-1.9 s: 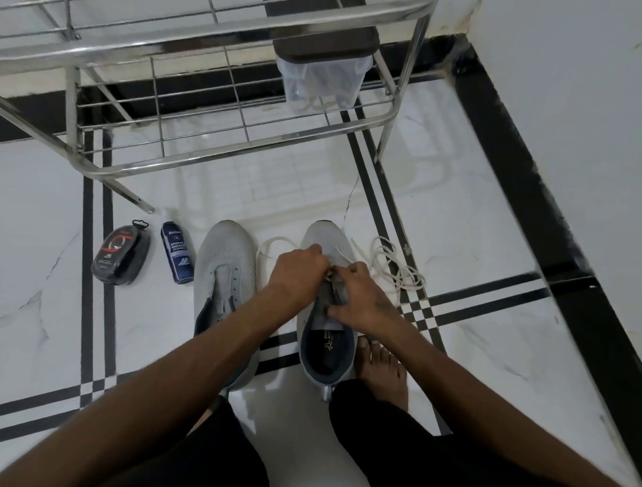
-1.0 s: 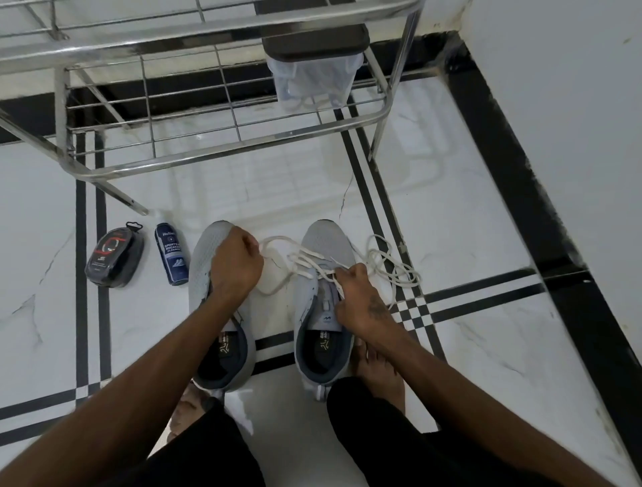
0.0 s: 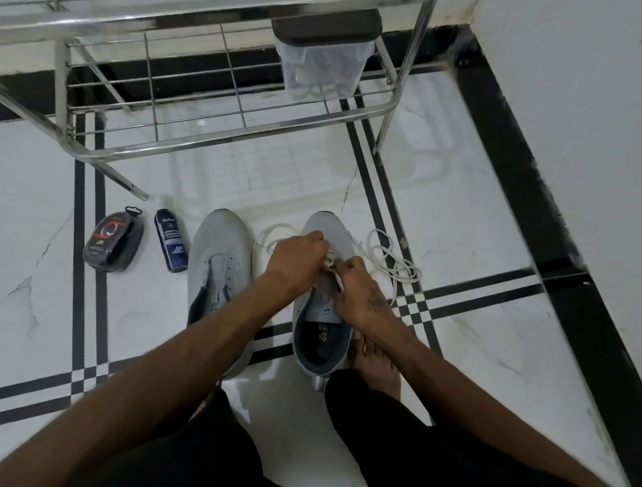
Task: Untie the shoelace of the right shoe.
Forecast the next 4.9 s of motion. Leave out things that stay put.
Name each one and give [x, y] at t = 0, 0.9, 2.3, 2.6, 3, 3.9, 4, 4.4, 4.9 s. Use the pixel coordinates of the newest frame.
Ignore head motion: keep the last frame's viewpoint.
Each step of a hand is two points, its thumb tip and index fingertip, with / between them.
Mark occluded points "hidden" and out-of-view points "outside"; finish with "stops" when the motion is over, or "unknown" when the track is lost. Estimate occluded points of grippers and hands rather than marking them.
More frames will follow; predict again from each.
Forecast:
white shoelaces: [329, 257] [325, 262] [302, 250] [340, 266] [310, 265] [311, 274] [307, 271] [358, 268] [362, 248]
left hand: [322, 260]/[318, 253] [303, 260]/[313, 246] [307, 286]/[306, 262] [302, 289]/[303, 260] [301, 289]/[298, 260] [301, 293]/[289, 264] [299, 294]/[289, 266] [298, 294]/[287, 264] [311, 287]/[300, 252]
right hand: [339, 291]/[334, 269] [334, 290]/[332, 271] [324, 270]/[330, 273] [393, 256]/[393, 253] [315, 270]/[326, 273] [313, 279]/[317, 268] [315, 276]/[319, 271] [391, 253]/[396, 249] [315, 270]/[319, 269]

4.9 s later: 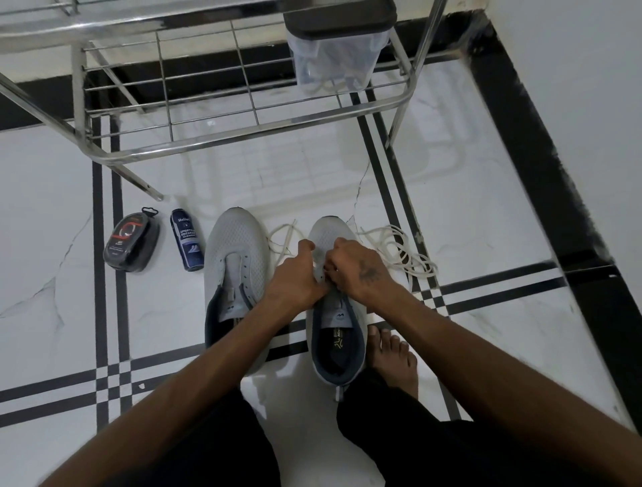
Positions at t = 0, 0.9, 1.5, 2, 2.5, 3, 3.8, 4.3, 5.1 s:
white shoelaces: [376, 244] [389, 245] [392, 247] [393, 249] [393, 247] [374, 254] [377, 258] [415, 259] [411, 262]
left hand: [326, 284]/[315, 249] [323, 286]/[310, 258] [319, 290]/[307, 261] [318, 291]/[306, 258] [326, 287]/[310, 259] [334, 287]/[309, 250] [321, 282]/[298, 250] [319, 281]/[293, 251] [323, 277]/[303, 252]
right hand: [330, 267]/[334, 266] [342, 265]/[339, 264] [338, 266]/[334, 265] [334, 273]/[330, 258] [335, 274]/[335, 265] [384, 239]/[382, 252] [410, 238]/[408, 240] [355, 246]/[355, 255] [346, 292]/[342, 278]

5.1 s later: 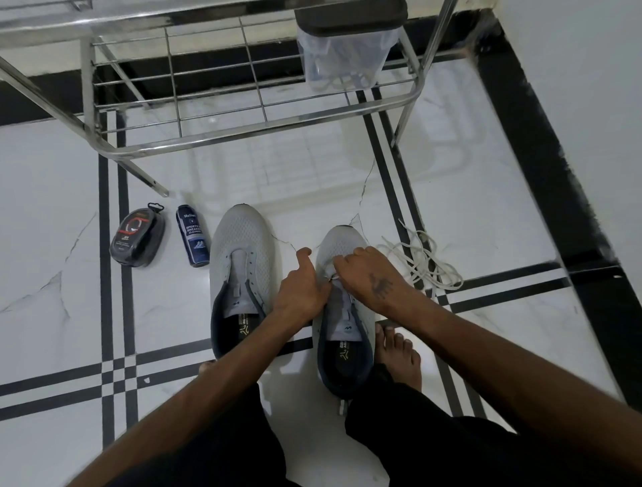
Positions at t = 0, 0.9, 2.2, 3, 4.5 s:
white shoelaces: [416, 260] [435, 265] [386, 259] [411, 261] [414, 261]
right hand: [351, 289]/[347, 275] [370, 232]/[368, 223] [394, 238]/[392, 244] [365, 278]/[368, 279] [355, 283]/[349, 267]

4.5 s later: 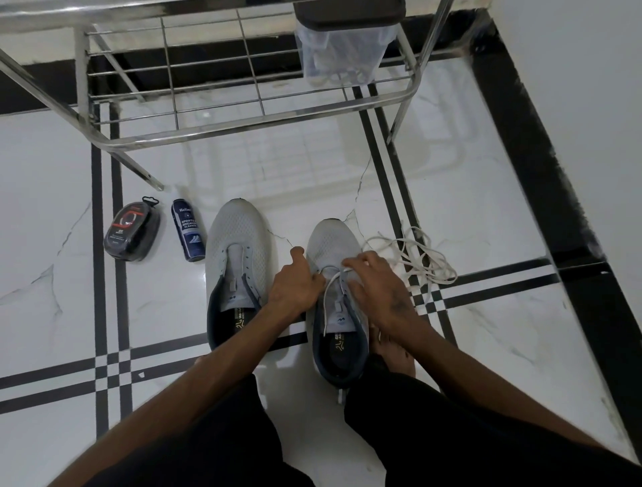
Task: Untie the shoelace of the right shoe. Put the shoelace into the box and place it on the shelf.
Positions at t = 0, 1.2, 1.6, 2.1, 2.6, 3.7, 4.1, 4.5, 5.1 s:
grey sneaker (right-foot): [337, 305] [327, 290] [329, 287] [318, 288] [271, 275] [277, 270] stops
grey sneaker (left-foot): [238, 272] [238, 272] [238, 272] [240, 274] [218, 279] [207, 287] stops
white shoelaces: [409, 256] [420, 255] [411, 255] [426, 261] stops
clear plastic box: [344, 54] [344, 54] [344, 54] [344, 54] [344, 54] [344, 54] [336, 54] [354, 115] [358, 246]
dark brown box lid: [349, 12] [349, 12] [349, 12] [349, 12] [349, 12] [349, 12] outside [359, 37] [362, 230]
left hand: [322, 271]/[302, 252] [307, 262]/[291, 243] [313, 261]/[300, 240] [257, 284]/[254, 257] [240, 297]/[216, 268] [268, 49]/[272, 38] [312, 20]/[308, 25] [324, 89]/[307, 87] [341, 273]/[322, 263]
right hand: [351, 278]/[345, 262] [391, 272]/[397, 239] [389, 274]/[403, 239] [319, 296]/[327, 258] [286, 282]/[290, 243] [375, 8]/[392, 38] [370, 16]/[388, 31] [392, 94]/[390, 98] [388, 271]/[384, 266]

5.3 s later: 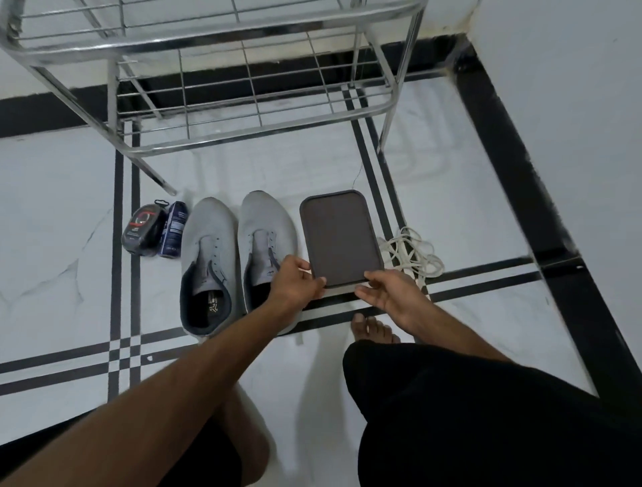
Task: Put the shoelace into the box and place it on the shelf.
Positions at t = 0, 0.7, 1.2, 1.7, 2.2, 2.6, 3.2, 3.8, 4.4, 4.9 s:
clear plastic box: [341, 251] [338, 250] [334, 256] [333, 257] [333, 257] [335, 263] [334, 256] [379, 234] [389, 232] [352, 253]
dark brown box lid: [341, 238] [338, 235] [334, 244] [333, 243] [331, 238] [325, 226] [330, 210] [319, 233] [332, 250] [345, 257]
bundle of white shoelaces: hidden hidden hidden hidden hidden [341, 262] [341, 262] [371, 239] [381, 241] [351, 258]
left hand: [323, 281]/[310, 268] [347, 279]/[336, 218] [341, 287]/[335, 225] [340, 291]/[335, 228] [354, 282]/[332, 229] [336, 258]/[334, 220] [330, 233]/[336, 214] [287, 211]/[293, 211] [323, 297]/[320, 280] [325, 308]/[329, 306]
right hand: [362, 275]/[362, 273] [362, 270]/[374, 270] [353, 272]/[370, 265] [350, 272]/[369, 270] [364, 234]/[361, 264] [355, 266]/[357, 257] [361, 260]/[362, 270] [409, 252]/[403, 255] [415, 248]/[409, 250] [379, 258]/[379, 255]

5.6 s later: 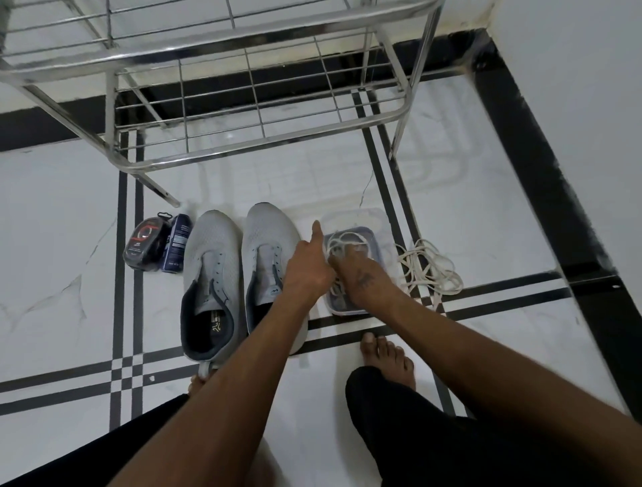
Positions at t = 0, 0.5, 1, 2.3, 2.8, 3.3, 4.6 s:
white shoelaces: [429, 269] [429, 269] [429, 269] [429, 269] [435, 295] hidden [336, 294]
clear plastic box: [356, 256] [352, 284] [351, 284] [359, 290] [353, 285] [355, 289] [328, 271]
dark brown box lid: [353, 269] [353, 269] [353, 269] [353, 269] [353, 269] [353, 269] [370, 268]
bundle of white shoelaces: [344, 249] [362, 255] [395, 200] [398, 208] stops
left hand: [329, 267]/[316, 219] [321, 283]/[307, 238] [326, 245]/[313, 212] [367, 231]/[369, 220] [326, 281]/[309, 243] [317, 295]/[326, 262] [291, 278]/[297, 269]
right hand: [339, 284]/[337, 262] [357, 259]/[354, 252] [390, 195]/[397, 190] [416, 240]/[431, 216] [434, 285]/[427, 285] [445, 253]/[441, 239] [372, 292]/[395, 276]

